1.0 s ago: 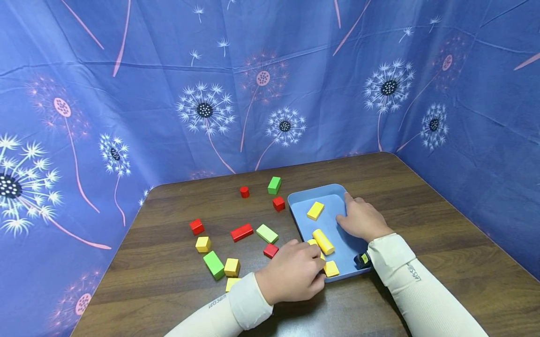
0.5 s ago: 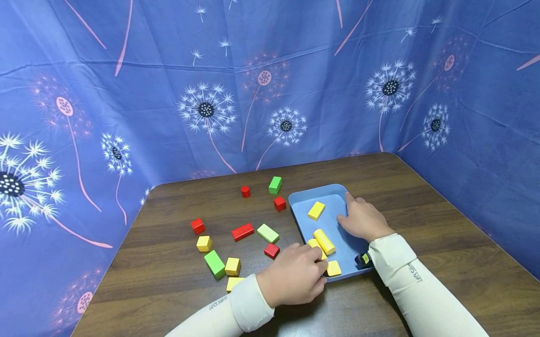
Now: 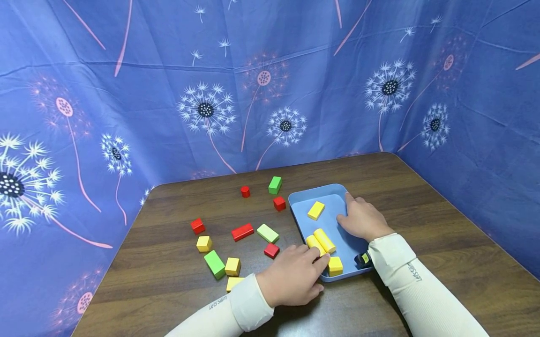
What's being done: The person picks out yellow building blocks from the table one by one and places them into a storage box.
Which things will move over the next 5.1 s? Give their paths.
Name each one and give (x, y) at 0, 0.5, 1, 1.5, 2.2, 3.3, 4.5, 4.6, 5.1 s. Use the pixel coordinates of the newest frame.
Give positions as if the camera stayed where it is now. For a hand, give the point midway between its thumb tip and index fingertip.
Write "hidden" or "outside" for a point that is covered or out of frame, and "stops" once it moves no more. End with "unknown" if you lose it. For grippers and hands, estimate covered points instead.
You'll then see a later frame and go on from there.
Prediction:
long flat yellow block: (235, 283) (235, 283) (235, 283) (235, 283) (235, 283) (235, 283) (255, 293) hidden hidden
left hand: (332, 276) (323, 269) (307, 260) (293, 267) (287, 272) (282, 281) (269, 286) stops

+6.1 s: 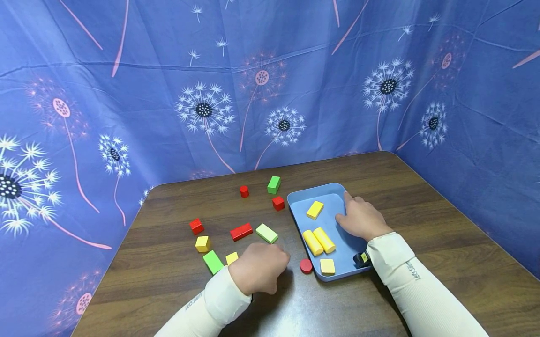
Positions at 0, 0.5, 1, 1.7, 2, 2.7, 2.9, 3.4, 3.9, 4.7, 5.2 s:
long flat yellow block: hidden (286, 272) (292, 260) (294, 256) (293, 257) (294, 270) (294, 266) (292, 256) (294, 260) (299, 254) (301, 250)
left hand: (279, 282) (292, 271) (296, 260) (294, 260) (296, 258) (298, 258) (297, 257) (296, 258) (296, 257) (299, 254) (299, 251)

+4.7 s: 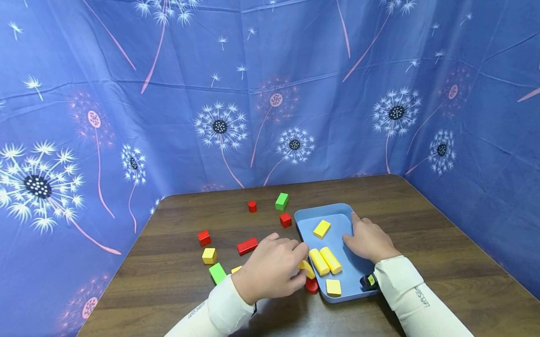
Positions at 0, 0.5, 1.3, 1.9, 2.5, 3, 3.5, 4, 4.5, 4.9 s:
long flat yellow block: (307, 269) (309, 264) (317, 265) (320, 272) (329, 273) (336, 274) (340, 275) (342, 275) stops
left hand: (307, 269) (307, 265) (319, 269) (324, 276) (328, 279) (330, 280) (330, 279) (330, 282) (337, 281) (336, 281)

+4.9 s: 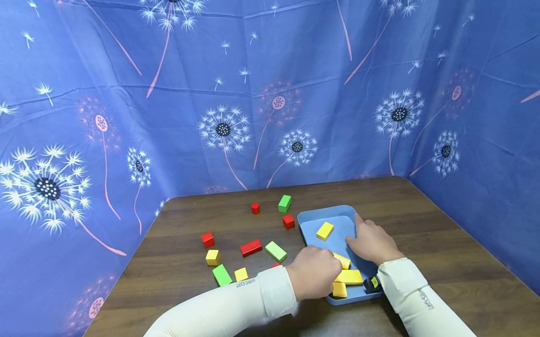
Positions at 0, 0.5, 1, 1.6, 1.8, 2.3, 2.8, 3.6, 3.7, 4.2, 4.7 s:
left hand: (339, 282) (339, 282) (329, 273) (296, 256) (285, 246) (255, 238) (230, 234) (224, 243) (222, 245) (221, 256) (221, 259)

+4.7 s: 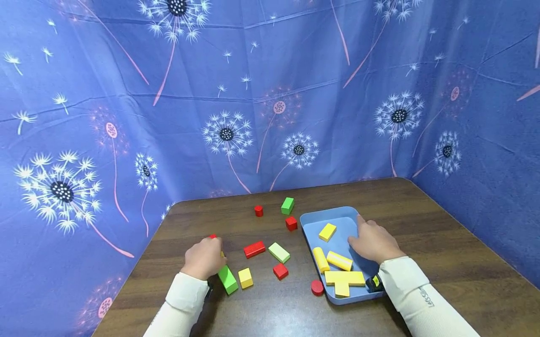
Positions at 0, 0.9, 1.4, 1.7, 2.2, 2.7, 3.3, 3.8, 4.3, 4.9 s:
yellow cube block: hidden (221, 249) (226, 241) (227, 237) (235, 233) (251, 237) (262, 236) (269, 234) (277, 233) (287, 231)
left hand: (225, 259) (227, 256) (232, 244) (233, 240) (241, 237) (259, 241) (271, 240) (277, 238) (286, 237) (296, 236)

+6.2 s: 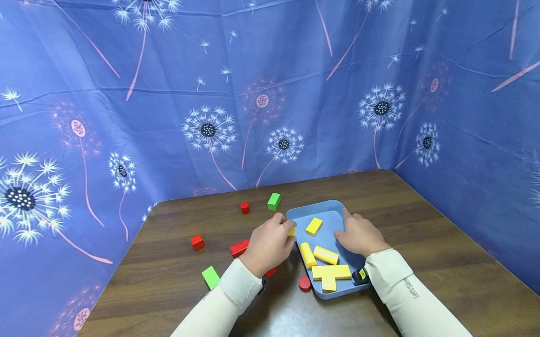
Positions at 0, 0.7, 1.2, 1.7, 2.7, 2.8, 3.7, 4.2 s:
yellow cube block: (292, 231) (304, 234) (308, 233) (308, 232) (308, 232) (308, 233) (306, 235) (303, 238)
left hand: (300, 235) (311, 237) (316, 236) (314, 233) (312, 235) (313, 235) (311, 237) (298, 239)

